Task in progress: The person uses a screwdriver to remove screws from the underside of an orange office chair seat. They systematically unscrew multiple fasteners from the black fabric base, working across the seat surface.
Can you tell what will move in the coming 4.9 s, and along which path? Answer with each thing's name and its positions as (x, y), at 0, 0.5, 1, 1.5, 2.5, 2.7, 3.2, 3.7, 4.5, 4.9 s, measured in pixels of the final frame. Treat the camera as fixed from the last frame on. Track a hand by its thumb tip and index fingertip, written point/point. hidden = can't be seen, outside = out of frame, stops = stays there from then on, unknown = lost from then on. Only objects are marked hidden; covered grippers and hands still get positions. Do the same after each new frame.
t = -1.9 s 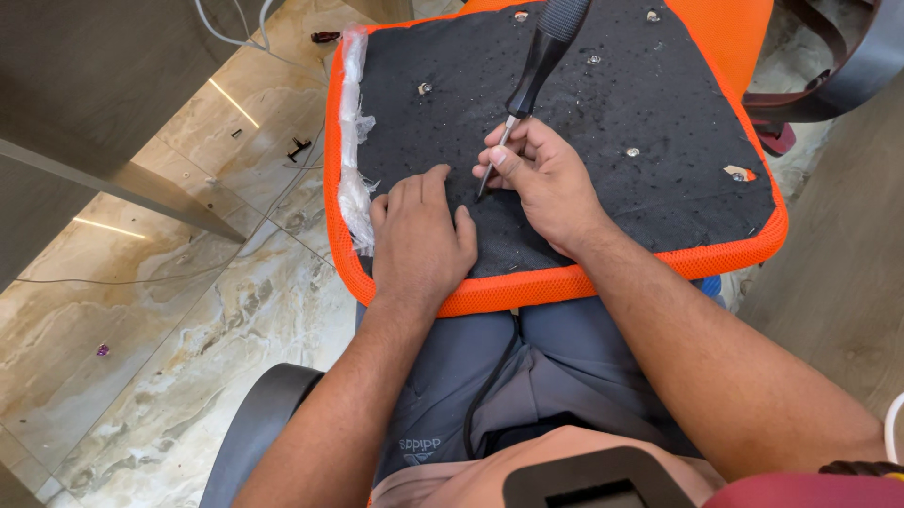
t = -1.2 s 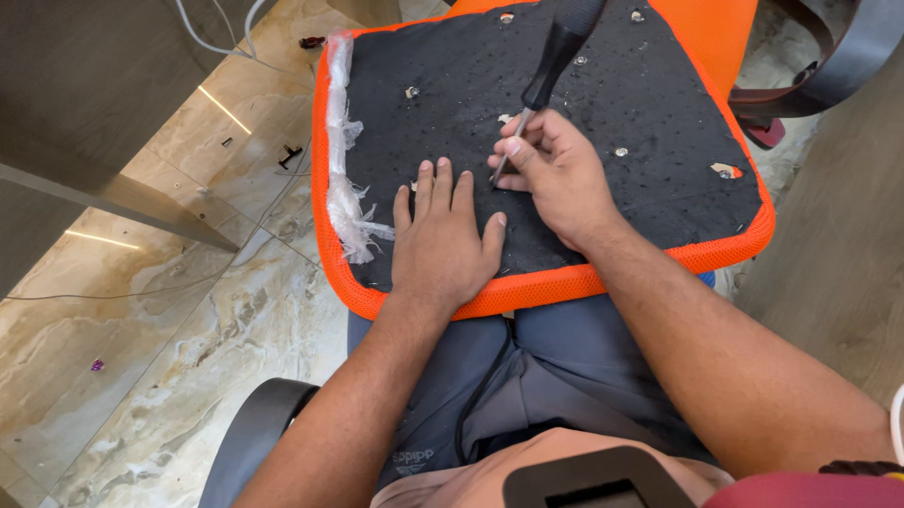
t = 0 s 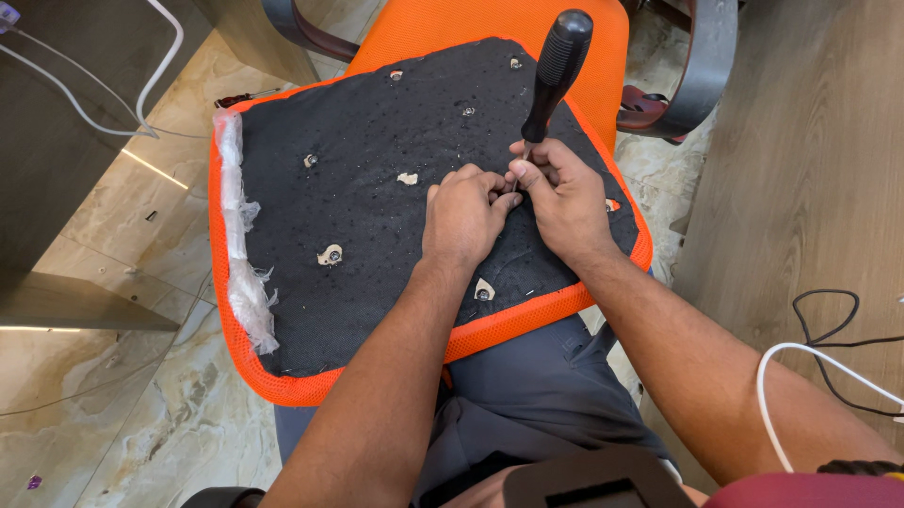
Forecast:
large black-handled screwdriver: (542, 109) (547, 106) (543, 109) (546, 112) (537, 116) (550, 113) (545, 111) (553, 111) (520, 128) (524, 129)
right hand: (518, 165)/(514, 153) (519, 162)/(518, 153) (517, 165)/(517, 158) (515, 167)/(514, 159) (514, 167)/(513, 162) (516, 166)/(517, 157) (516, 166)/(516, 162) (549, 126)/(547, 84) (512, 157)/(497, 127) (511, 156)/(505, 131)

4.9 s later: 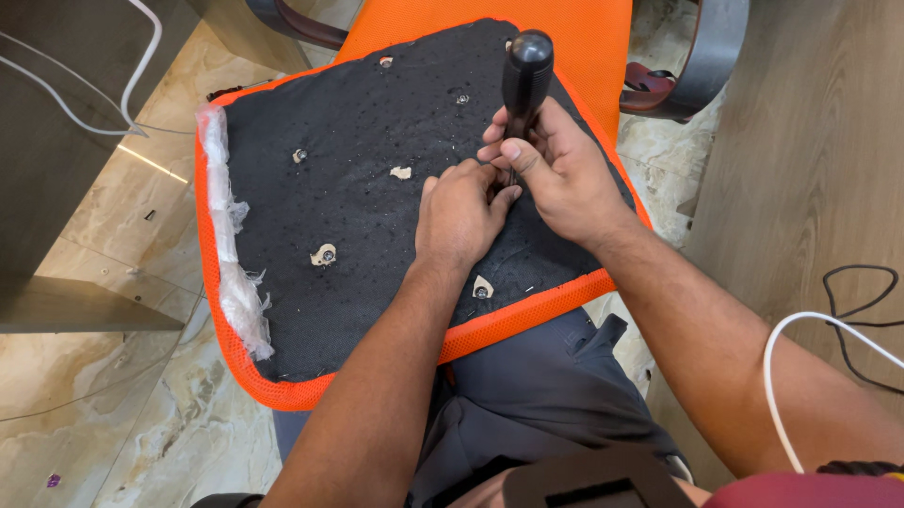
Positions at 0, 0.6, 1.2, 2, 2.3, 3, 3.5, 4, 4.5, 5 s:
orange chair seat with black fabric underside: (415, 207) (419, 212) (415, 207) (420, 201) (382, 208) (409, 197) (379, 198) (376, 190) (388, 196) (391, 196)
large black-handled screwdriver: (520, 116) (516, 130) (542, 109) (702, 113) (697, 122) (743, 166) (678, 158) (642, 127) (613, 116) (586, 112)
left hand: (518, 193)/(504, 190) (515, 192)/(510, 188) (521, 190)/(515, 186) (532, 202)/(518, 168) (602, 212)/(572, 164) (593, 212)/(583, 186) (562, 221)/(552, 203) (564, 216)/(554, 205) (563, 212)/(552, 206) (559, 216)/(545, 214)
right hand: (506, 145)/(499, 119) (496, 154)/(503, 131) (520, 142)/(530, 108) (639, 127)/(629, 127) (621, 142)/(611, 140) (650, 167)/(639, 163) (595, 180)/(585, 178) (579, 173)/(576, 167) (566, 165)/(559, 161) (558, 157)/(555, 134)

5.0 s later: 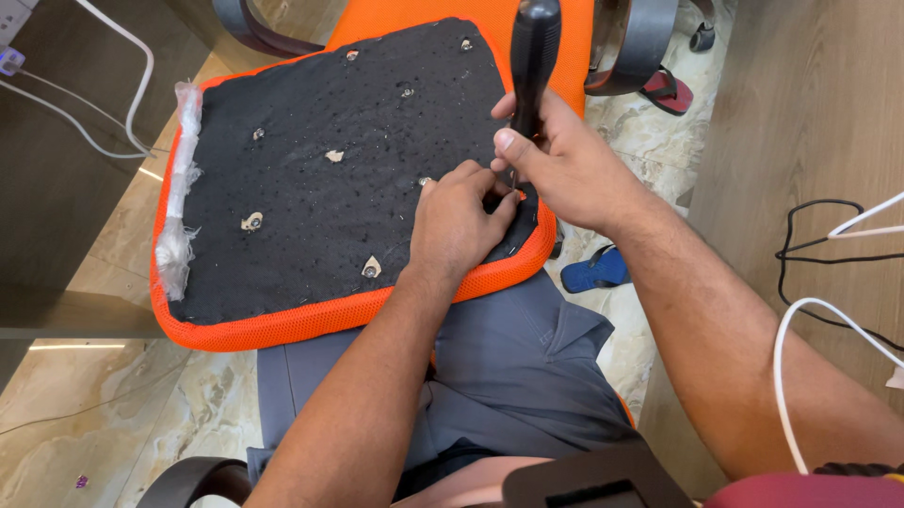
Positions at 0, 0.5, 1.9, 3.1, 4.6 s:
large black-handled screwdriver: (527, 93) (539, 86) (557, 114) (546, 117) (551, 133)
left hand: (515, 200)/(502, 200) (519, 201)/(507, 198) (525, 211)/(518, 208) stops
right hand: (502, 139)/(501, 118) (532, 109)/(519, 79) (507, 96)/(542, 144) (499, 104)/(525, 152) (505, 134)/(547, 154)

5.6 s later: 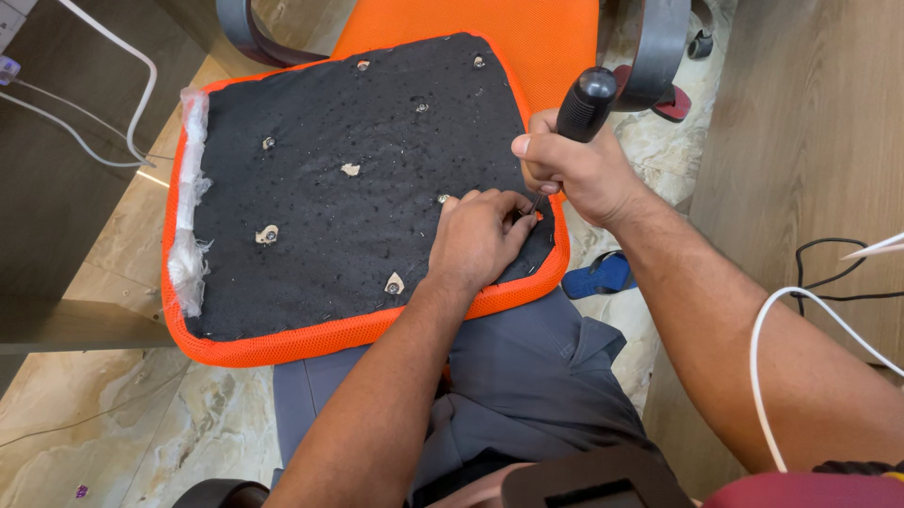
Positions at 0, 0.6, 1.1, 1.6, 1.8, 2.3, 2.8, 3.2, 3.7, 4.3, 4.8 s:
orange chair seat with black fabric underside: (362, 202) (361, 197) (367, 196) (379, 194) (387, 194) (413, 178) (464, 186) (463, 199) (471, 184) (469, 176) (469, 176)
large black-handled screwdriver: (568, 140) (543, 155) (576, 139) (528, 124) (504, 128) (470, 171) (491, 142) (506, 163) (510, 132) (484, 133) (462, 135)
left hand: (534, 222)/(527, 218) (526, 221)/(524, 209) (469, 224)/(466, 196) (468, 217)/(455, 183) (417, 208)/(405, 181) (299, 208)/(219, 178) (384, 261)/(289, 229) (394, 293)/(337, 263) (458, 240)/(437, 223) (461, 237)/(446, 231) (462, 238)/(445, 233)
right hand: (520, 143)/(559, 162) (498, 148)/(525, 175) (539, 109)/(553, 145) (496, 112)/(511, 132) (471, 148)/(479, 152) (450, 183)/(462, 185) (460, 155)/(467, 159) (474, 176)/(475, 180) (505, 146)/(486, 143) (466, 160)/(463, 136) (448, 167)/(439, 140)

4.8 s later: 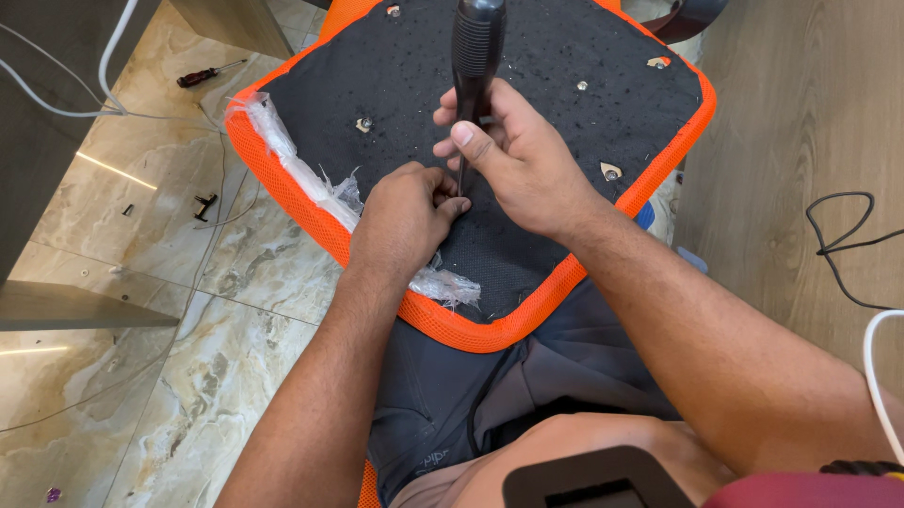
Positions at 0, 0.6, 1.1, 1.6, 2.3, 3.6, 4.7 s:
large black-handled screwdriver: (470, 92) (463, 92) (450, 96) (461, 92) (453, 111) (478, 98) (472, 92)
right hand: (457, 128)/(444, 98) (460, 129)/(440, 82) (438, 141)/(431, 94) (451, 138)/(442, 96) (438, 155)/(430, 112) (465, 138)/(447, 68) (463, 136)/(444, 87)

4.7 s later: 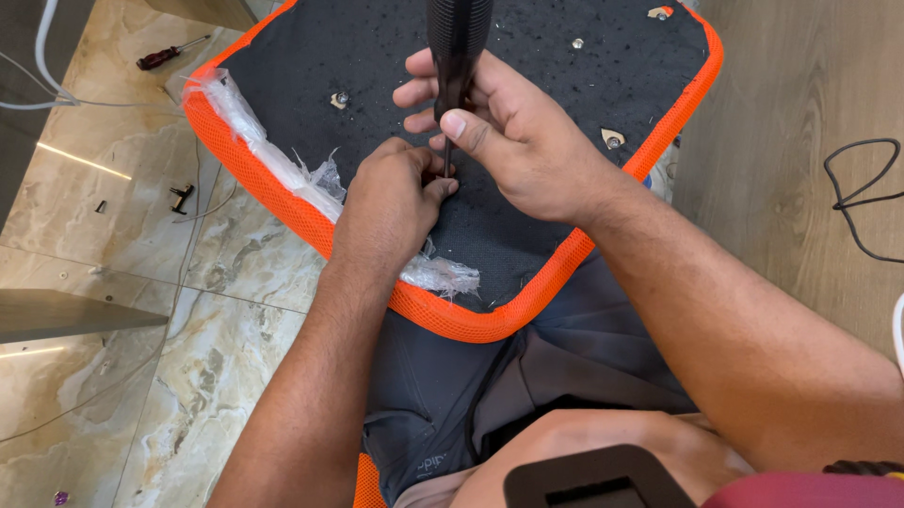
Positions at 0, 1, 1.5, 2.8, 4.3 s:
large black-handled screwdriver: (453, 71) (479, 64) (472, 69) (458, 74) (473, 65)
right hand: (446, 121)/(423, 66) (449, 111)/(452, 78) (455, 101)/(458, 69) (445, 123)/(449, 74) (452, 111)/(454, 62)

